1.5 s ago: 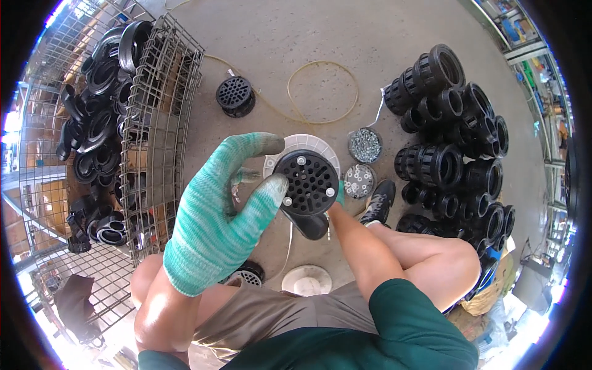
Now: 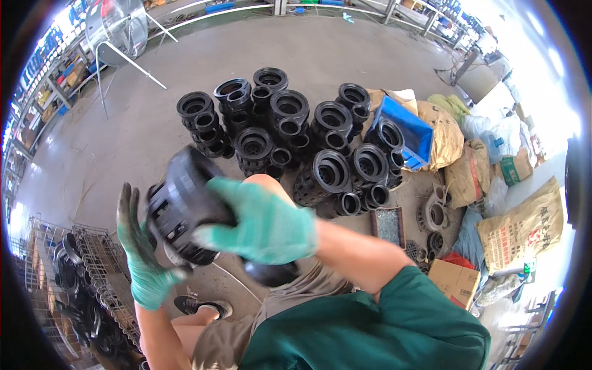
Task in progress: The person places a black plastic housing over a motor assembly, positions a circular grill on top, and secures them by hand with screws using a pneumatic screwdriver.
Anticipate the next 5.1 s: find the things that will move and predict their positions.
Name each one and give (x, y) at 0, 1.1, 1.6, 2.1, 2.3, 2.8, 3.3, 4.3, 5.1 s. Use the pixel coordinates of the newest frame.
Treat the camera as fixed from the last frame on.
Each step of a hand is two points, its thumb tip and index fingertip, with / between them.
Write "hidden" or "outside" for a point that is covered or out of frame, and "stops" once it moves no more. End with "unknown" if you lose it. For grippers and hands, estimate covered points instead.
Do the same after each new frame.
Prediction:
black pump housing with grill attached: (199, 211) (267, 128) (266, 127) (259, 135) stops
black plastic pump housing: hidden hidden hidden hidden hidden hidden (95, 309) (123, 259) (200, 250)
left hand: (199, 282)/(120, 196) (148, 244)/(130, 221) (159, 245)/(143, 221) (171, 241)/(160, 223) (159, 241)/(144, 222) (101, 300)/(96, 298) (109, 315)/(100, 311) (102, 260)/(104, 239) (177, 242)/(168, 243)
right hand: (205, 237)/(216, 209) (259, 142)/(263, 130) (261, 141)/(264, 126) (197, 177)/(184, 169) (192, 213)/(183, 204) (197, 225)/(190, 217) (212, 214)/(207, 205) (145, 219)/(146, 215) (195, 241)/(203, 221)

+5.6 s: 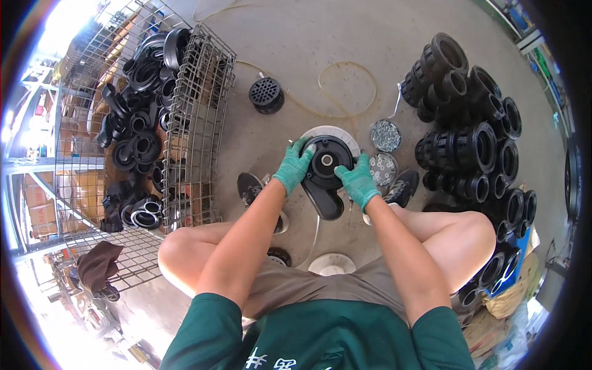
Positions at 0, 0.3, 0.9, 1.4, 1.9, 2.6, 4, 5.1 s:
black plastic pump housing: (326, 173) (322, 175) (318, 171) (323, 171) (325, 186) (327, 179) (261, 215) (261, 215)
black perforated round grill: (265, 93) (265, 93) (265, 93) (265, 93) (267, 93) (275, 153) (224, 137) (233, 148)
hammer with wooden handle: hidden hidden hidden hidden hidden hidden (383, 266) (352, 186)
left hand: (314, 146)/(307, 137) (308, 142)/(305, 131) (312, 138)/(305, 121) (281, 156)/(282, 159) (271, 106)/(252, 80) (286, 151)/(259, 138) (214, 148)/(212, 101) (247, 160)/(233, 109)
right hand: (336, 170)/(359, 147) (332, 167)/(359, 145) (327, 164)/(349, 144) (330, 165)/(355, 147) (335, 181)/(354, 156) (335, 177)/(356, 154) (375, 280)/(384, 275) (338, 197)/(343, 192)

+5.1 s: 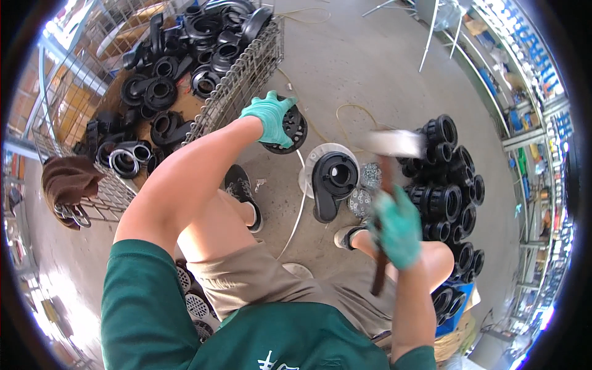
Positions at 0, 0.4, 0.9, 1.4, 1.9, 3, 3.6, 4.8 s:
black perforated round grill: (285, 128) (294, 132) (300, 131) (298, 143) (297, 125) (293, 138) (296, 138) (316, 127)
hammer with wooden handle: (388, 190) (348, 146) (339, 160) (341, 165) (349, 163) (337, 174) (341, 155) (358, 151)
left hand: (287, 144)/(293, 98) (300, 147)/(300, 105) (304, 148)/(306, 105) (294, 160)/(310, 118) (294, 142)/(301, 96) (293, 150)/(298, 111) (298, 149)/(294, 110) (301, 157)/(320, 98)
right hand: (380, 192)/(376, 194) (335, 146)/(342, 148) (331, 156)/(340, 154) (332, 158)/(340, 161) (339, 160)/(347, 159) (327, 171)/(331, 169) (325, 160)/(332, 162) (353, 129)/(355, 132)

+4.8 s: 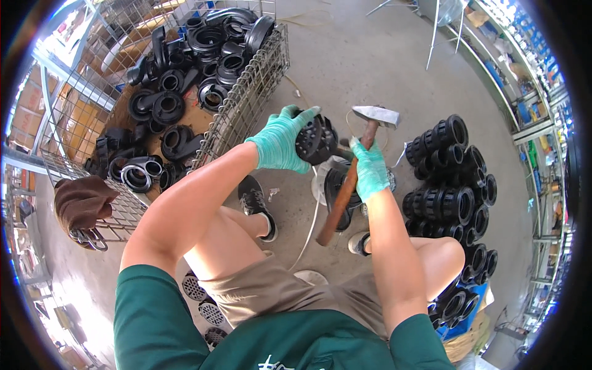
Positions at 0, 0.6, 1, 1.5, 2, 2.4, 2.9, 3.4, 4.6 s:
black perforated round grill: (314, 139) (295, 129) (294, 128) (288, 104) (269, 98) (273, 106) (332, 142) (374, 182) (347, 186)
hammer with wooden handle: (359, 159) (348, 161) (347, 161) (362, 166) (517, 270) (411, 322) hidden hidden hidden
left hand: (303, 170)/(316, 108) (295, 155)/(295, 105) (294, 153)/(289, 104) (299, 125)/(284, 74) (285, 101)/(256, 69) (279, 91)/(263, 78) (340, 166)/(338, 112) (363, 212)/(387, 152) (327, 204)/(334, 158)
right hand: (352, 137)/(355, 140) (333, 149)/(341, 150) (332, 151)/(336, 150) (349, 154)/(352, 153) (517, 255)/(521, 239) (394, 328)/(398, 322) (386, 317)/(383, 314) (394, 199)/(395, 185) (362, 187)/(366, 175)

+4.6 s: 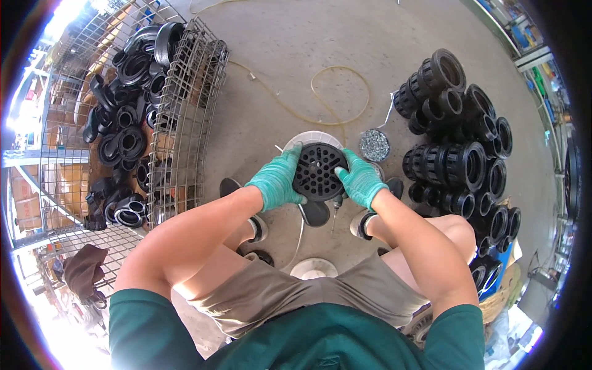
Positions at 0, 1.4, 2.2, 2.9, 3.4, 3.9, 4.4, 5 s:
left hand: (300, 198)/(297, 144) (298, 196)/(303, 142) (303, 183)/(303, 123) (263, 178)/(266, 134) (282, 180)/(266, 143) (285, 180)/(287, 136) (286, 189)/(285, 147) (285, 187)/(284, 147)
right hand: (337, 169)/(342, 151) (341, 169)/(342, 152) (366, 154)/(368, 140) (365, 152)/(367, 137) (373, 155)/(373, 146) (385, 142)/(381, 137) (381, 149)/(381, 146) (379, 154)/(378, 150)

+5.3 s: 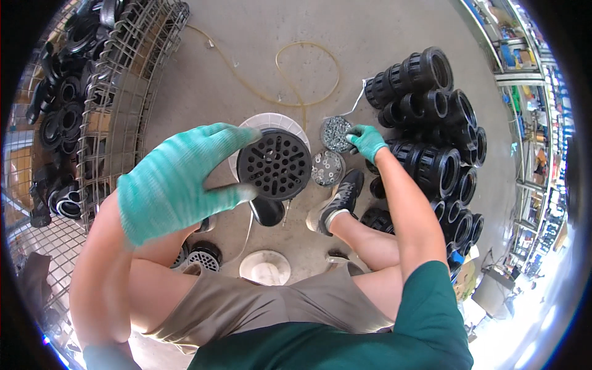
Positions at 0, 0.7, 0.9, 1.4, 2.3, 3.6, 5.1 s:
handful of silver screws: (350, 137) (282, 208) (273, 200) (229, 142) (233, 126) hidden (291, 180)
small metal washers: hidden hidden hidden hidden (327, 168) (327, 159) (276, 192)
left hand: (249, 191)/(254, 135) (275, 146)/(324, 173) (271, 187)/(311, 169) (238, 147)/(249, 139) (246, 126)/(250, 126) (238, 127)/(246, 129) (281, 158)/(306, 161)
right hand: (347, 136)/(346, 133) (344, 213)/(328, 181) (372, 147)/(366, 134) (322, 182)/(323, 170) (325, 178)/(326, 171) (321, 161)/(327, 158) (332, 171)/(320, 150)

